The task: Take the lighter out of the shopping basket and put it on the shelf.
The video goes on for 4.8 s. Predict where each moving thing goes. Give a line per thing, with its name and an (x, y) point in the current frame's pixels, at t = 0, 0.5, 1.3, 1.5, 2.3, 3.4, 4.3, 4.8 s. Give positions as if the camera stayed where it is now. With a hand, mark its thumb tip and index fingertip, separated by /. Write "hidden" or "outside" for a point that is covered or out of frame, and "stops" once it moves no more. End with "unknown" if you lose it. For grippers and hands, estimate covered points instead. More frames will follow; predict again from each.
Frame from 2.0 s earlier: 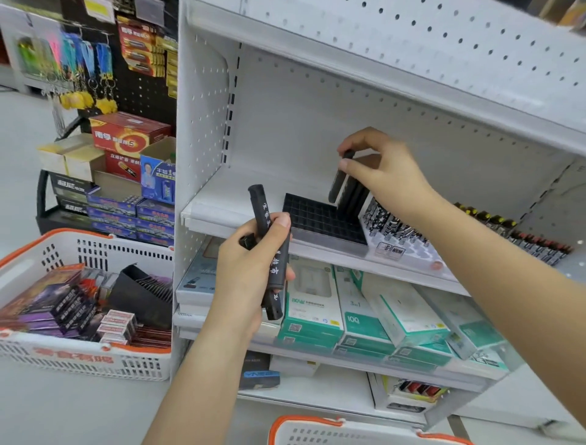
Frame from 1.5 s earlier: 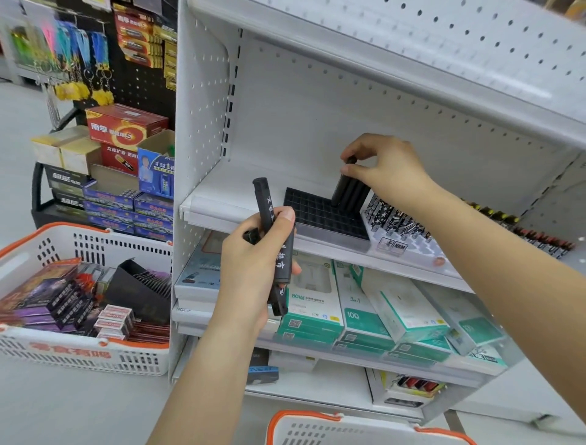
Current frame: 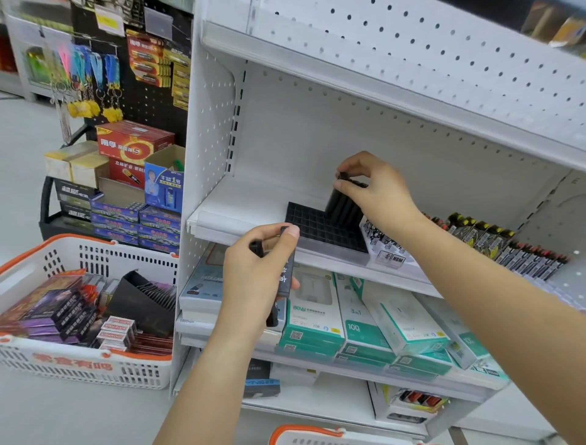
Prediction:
black lighter: (286, 271) (284, 267) (322, 244) (344, 184) (326, 195) stops
black lighter: (269, 303) (274, 306) (265, 257) (276, 308) (278, 308) (303, 251) (323, 185) (321, 190)
black lighter: (257, 250) (256, 248) (250, 255) (249, 256) (249, 257) (288, 280) (285, 285) (284, 284)
left hand: (294, 225)/(294, 222) (292, 221)/(294, 220) (297, 223)/(301, 230) (277, 227)/(282, 234) (278, 232)/(283, 235) (280, 231)/(297, 228) (291, 226)/(308, 220) (287, 223)/(306, 219)
right hand: (334, 181)/(336, 171) (339, 174)/(337, 173) (316, 249)/(304, 212) (346, 179)/(340, 151) (329, 176)/(318, 170) (320, 263)/(317, 244) (325, 171)/(319, 158) (322, 174)/(318, 164)

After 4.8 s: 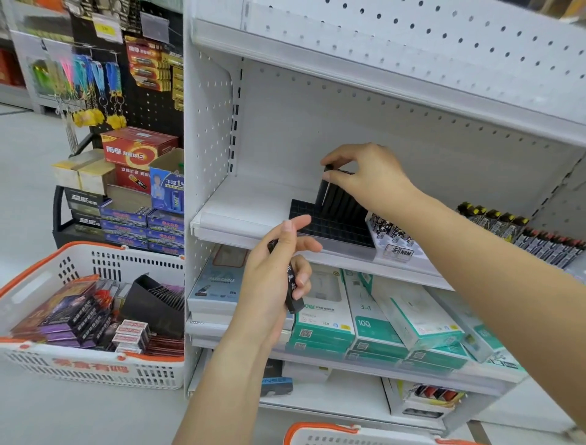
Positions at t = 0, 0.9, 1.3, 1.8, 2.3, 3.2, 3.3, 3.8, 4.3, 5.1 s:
black lighter: (290, 283) (276, 244) (307, 230) (323, 192) (315, 186) (314, 185) (318, 189) stops
left hand: (290, 221)/(309, 216) (249, 210)/(274, 228) (310, 228)/(300, 217) (302, 238)/(287, 219) (293, 258)/(280, 225) (285, 256)/(281, 224) (285, 256)/(282, 223) (430, 427)/(422, 408) outside outside
right hand: (324, 169)/(320, 159) (286, 277)/(285, 236) (309, 246)/(317, 230) (318, 175)/(321, 157) (308, 171)/(310, 160) (308, 171)/(311, 159) (311, 167)/(318, 149) (438, 412)/(428, 404) outside outside

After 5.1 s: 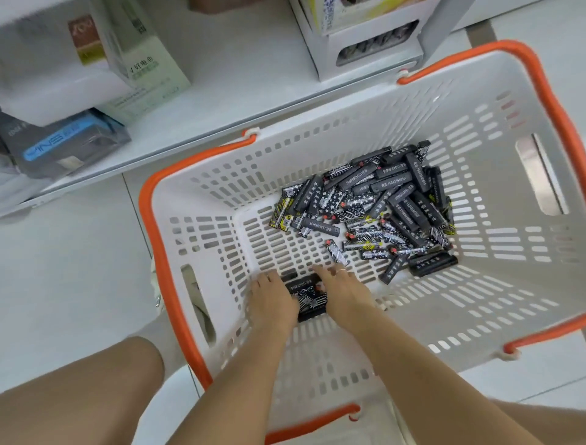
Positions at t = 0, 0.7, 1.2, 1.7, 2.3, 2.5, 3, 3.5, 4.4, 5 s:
black lighter: hidden hidden hidden hidden hidden (357, 316) (380, 262) hidden hidden hidden
black lighter: hidden hidden hidden hidden hidden (315, 306) (318, 266) hidden hidden hidden
left hand: (290, 290)/(271, 270) (328, 315)/(310, 291) (320, 325)/(317, 305) (323, 338)/(324, 323) (346, 338)/(335, 315) (349, 316)/(318, 285) (343, 271)/(347, 257) unknown
right hand: (339, 296)/(317, 261) (329, 304)/(325, 276) (326, 322)/(326, 299) (328, 337)/(327, 327) (324, 321)/(333, 335) (331, 297)/(333, 306) (345, 270)/(323, 276) unknown

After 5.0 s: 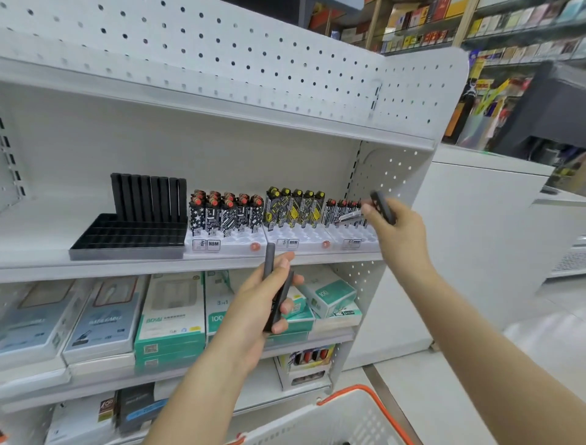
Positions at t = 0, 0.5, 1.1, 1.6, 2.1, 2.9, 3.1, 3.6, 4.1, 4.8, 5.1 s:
black lighter: (383, 207) (341, 198) (343, 195) (301, 213) (178, 217) (98, 194) (92, 191) (109, 196) (106, 191) stops
black lighter: (269, 263) (273, 265) (250, 263) (241, 264) (118, 245) outside outside outside outside (95, 197) (96, 204)
black lighter: (278, 301) (280, 307) (260, 305) (253, 304) (152, 290) (29, 289) (28, 291) (30, 281) (55, 294) (29, 288) (28, 266)
striped lighter with red button: (352, 216) (331, 217) (329, 216) hidden hidden hidden hidden hidden hidden hidden hidden
left hand: (289, 262)/(296, 252) (292, 267)/(302, 260) (271, 265)/(283, 262) (262, 263)/(274, 257) (143, 232)/(158, 240) (1, 235)/(26, 235) outside/(26, 235) outside/(37, 222) outside/(49, 222) (4, 257)/(36, 234) (15, 263)/(5, 230)
right hand: (364, 204)/(363, 209) (330, 202)/(342, 196) (326, 196)/(336, 194) (307, 210)/(309, 196) (205, 211)/(191, 190) (79, 179)/(102, 168) (71, 176)/(93, 166) (92, 176)/(115, 167) outside (78, 148)/(107, 163) (88, 152)/(106, 172)

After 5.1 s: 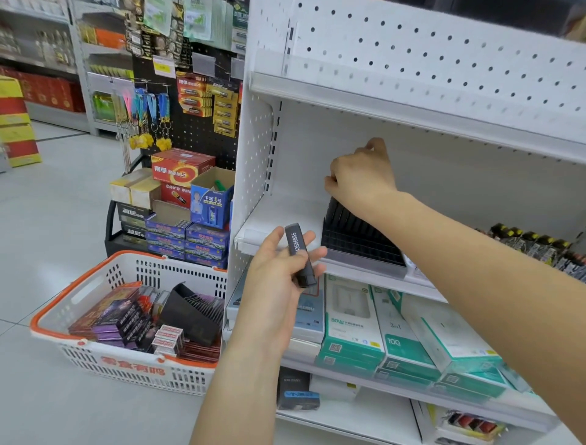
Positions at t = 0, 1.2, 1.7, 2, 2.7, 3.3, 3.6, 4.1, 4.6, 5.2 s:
black lighter: (300, 255) (344, 202) (338, 201) (334, 199) (331, 207) stops
left hand: (303, 252)/(291, 222) (356, 197)/(338, 203) (350, 202)/(325, 198) (346, 201)/(320, 184) (357, 206)/(332, 192) outside outside outside outside outside
right hand: (337, 166)/(349, 185) (439, 437)/(419, 419) outside/(425, 420) (443, 443)/(422, 415) outside outside outside outside outside outside

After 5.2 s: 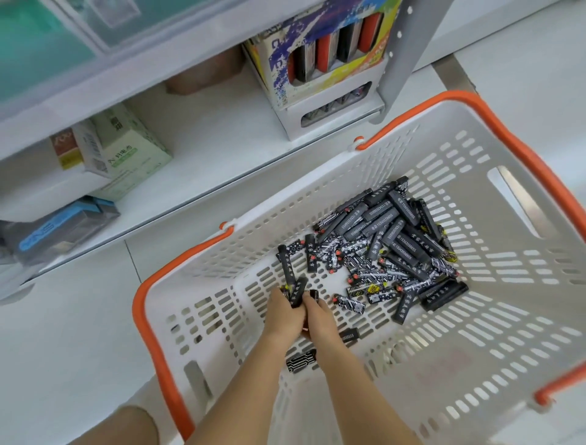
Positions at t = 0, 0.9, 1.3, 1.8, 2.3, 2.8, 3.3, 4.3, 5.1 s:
black lighter: (299, 292) (259, 422) hidden hidden hidden hidden hidden hidden hidden
bunch of yellow and black patterned lighters: (293, 295) (216, 275) hidden hidden hidden hidden hidden hidden hidden
left hand: (309, 295)/(297, 294) (225, 376)/(196, 351) unknown
right hand: (303, 295)/(301, 300) (247, 376)/(221, 367) unknown

